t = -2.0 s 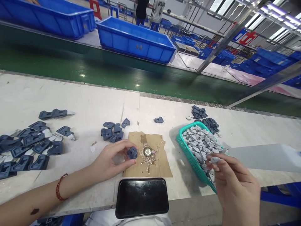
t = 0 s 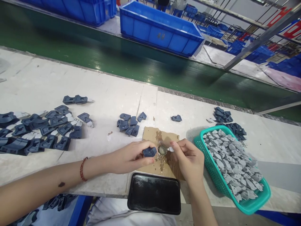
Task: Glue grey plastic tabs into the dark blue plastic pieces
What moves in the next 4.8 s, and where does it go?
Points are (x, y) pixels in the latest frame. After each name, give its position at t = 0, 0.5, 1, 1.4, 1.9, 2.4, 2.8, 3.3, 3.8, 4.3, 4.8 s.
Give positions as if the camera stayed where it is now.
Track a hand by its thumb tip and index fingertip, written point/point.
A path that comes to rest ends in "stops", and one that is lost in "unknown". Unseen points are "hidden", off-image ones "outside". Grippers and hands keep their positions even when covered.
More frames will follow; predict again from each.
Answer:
dark blue plastic piece: (150, 152) (147, 149) (148, 150) (147, 150) (147, 149) (147, 150) (147, 150) (148, 148) (149, 147) (108, 99) (92, 102)
grey plastic tab: (171, 149) (162, 147) (157, 146) (154, 147) (155, 147) (155, 149) (154, 150) (156, 147) (154, 147) (113, 100) (100, 101)
left hand: (154, 158)/(155, 159) (151, 153)/(143, 156) (152, 154)/(146, 156) (152, 154)/(148, 157) (154, 154)/(145, 160) (154, 153)/(147, 161) (154, 155)/(146, 161) (152, 152)/(151, 150) (151, 152)/(150, 147) (109, 102)/(111, 98) (133, 118)/(131, 109)
right hand: (171, 141)/(175, 154) (161, 135)/(167, 151) (155, 136)/(162, 152) (153, 138)/(159, 154) (157, 139)/(159, 155) (156, 141)/(154, 155) (154, 141)/(151, 155) (157, 141)/(155, 154) (156, 141)/(154, 155) (212, 139)/(210, 138) (213, 136)/(212, 135)

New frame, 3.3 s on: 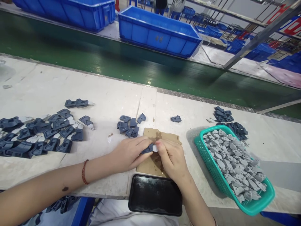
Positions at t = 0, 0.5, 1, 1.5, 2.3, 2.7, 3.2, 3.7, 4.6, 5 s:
dark blue plastic piece: (148, 149) (148, 148) (108, 102) (92, 105) stops
grey plastic tab: (155, 148) (153, 148) (113, 102) (101, 104) stops
dark blue plastic piece: (176, 119) (176, 119) (176, 119) (176, 119) (168, 127) (153, 148) (151, 154) (147, 150) (146, 152) (160, 122)
grey plastic tab: hidden hidden hidden (216, 133) (174, 125) (163, 143) (170, 132) (165, 141) (163, 144) hidden
left hand: (152, 153)/(151, 151) (151, 153)/(150, 148) (109, 105)/(111, 101) (132, 120)/(131, 111) (143, 138)/(152, 129) (154, 153)/(160, 140) (155, 161)/(159, 158) (153, 156)/(155, 156) (154, 159)/(157, 153) (175, 128)/(167, 123)
right hand: (156, 142)/(155, 155) (155, 142)/(154, 156) (212, 139)/(210, 138) (213, 136)/(212, 135) (174, 125)/(170, 126) (163, 144)/(157, 144) (170, 132)/(164, 128) (164, 140)/(169, 145) (162, 141)/(171, 151) (160, 147)/(171, 155)

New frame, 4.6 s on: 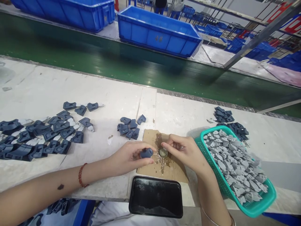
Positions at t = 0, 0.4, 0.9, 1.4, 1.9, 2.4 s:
dark blue plastic piece: (146, 153) (159, 123) (186, 117) stops
dark blue plastic piece: (141, 119) (141, 119) (142, 119) (158, 138) (153, 144) (153, 146)
left hand: (154, 161)/(158, 154) (176, 130)/(168, 124) (145, 120)/(145, 111) (162, 145)/(163, 134) (157, 151)/(155, 142) (158, 147)/(157, 145)
right hand: (162, 143)/(172, 152) (160, 149)/(171, 156) (160, 147)/(171, 155) (163, 144)/(172, 153) stops

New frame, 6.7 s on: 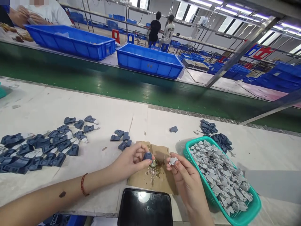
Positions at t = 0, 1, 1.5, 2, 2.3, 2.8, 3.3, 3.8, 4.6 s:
grey plastic tab: (173, 161) (160, 161) (162, 161) (164, 161) (165, 161) (157, 161) (163, 160) (158, 155) (155, 158)
left hand: (152, 161)/(149, 156) (152, 159)/(153, 153) (151, 158)/(151, 155) (151, 158)/(151, 153) (152, 158)/(152, 154) (152, 159)/(153, 155) (152, 160)/(153, 155) (153, 162)/(154, 157) (152, 162)/(153, 162)
right hand: (175, 159)/(170, 156) (164, 165)/(159, 160) unknown

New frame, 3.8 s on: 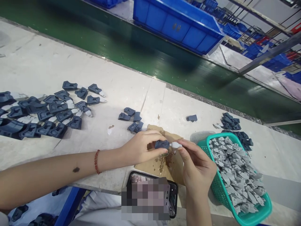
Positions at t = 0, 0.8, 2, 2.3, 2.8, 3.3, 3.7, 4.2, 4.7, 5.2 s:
dark blue plastic piece: (162, 144) (161, 146) (119, 89) (115, 89) (108, 89) stops
grey plastic tab: (176, 145) (171, 148) (125, 91) (122, 90) (116, 88) stops
dark blue plastic piece: (130, 111) (130, 111) (130, 111) (130, 111) (132, 112) (134, 113) (136, 113) (168, 147) (160, 142) (160, 140)
grey plastic tab: hidden hidden hidden hidden (199, 149) (184, 143) (179, 145) (176, 146) (168, 150) (172, 150)
left hand: (168, 151)/(168, 146) (168, 152)/(167, 151) (120, 92)/(119, 90) (130, 97)/(129, 91) (145, 117)/(149, 119) (133, 115)/(136, 116) (136, 115)/(137, 114) (169, 153)/(176, 150) (164, 146)/(165, 142) (162, 145)/(163, 137)
right hand: (178, 146)/(176, 144) (174, 151)/(171, 149) (213, 153)/(208, 152) (212, 152)/(209, 152) (201, 151)/(198, 144) (184, 144)/(182, 140) (179, 147)/(178, 143) (175, 149)/(175, 144) (169, 153)/(166, 151) (173, 154)/(172, 153)

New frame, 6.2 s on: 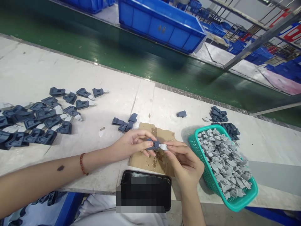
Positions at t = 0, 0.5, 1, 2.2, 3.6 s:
dark blue plastic piece: (153, 144) (152, 144) (151, 143) (136, 120) (103, 94)
grey plastic tab: (163, 147) (162, 145) (160, 144) (146, 118) (111, 97)
left hand: (159, 144)/(157, 143) (156, 144)/(157, 143) (158, 149)/(158, 144) (142, 123)/(145, 119) (138, 128)/(143, 123)
right hand: (166, 151)/(167, 151) (166, 151)/(163, 150) (163, 149)/(160, 148) (202, 145)/(199, 143) (169, 144)/(168, 142)

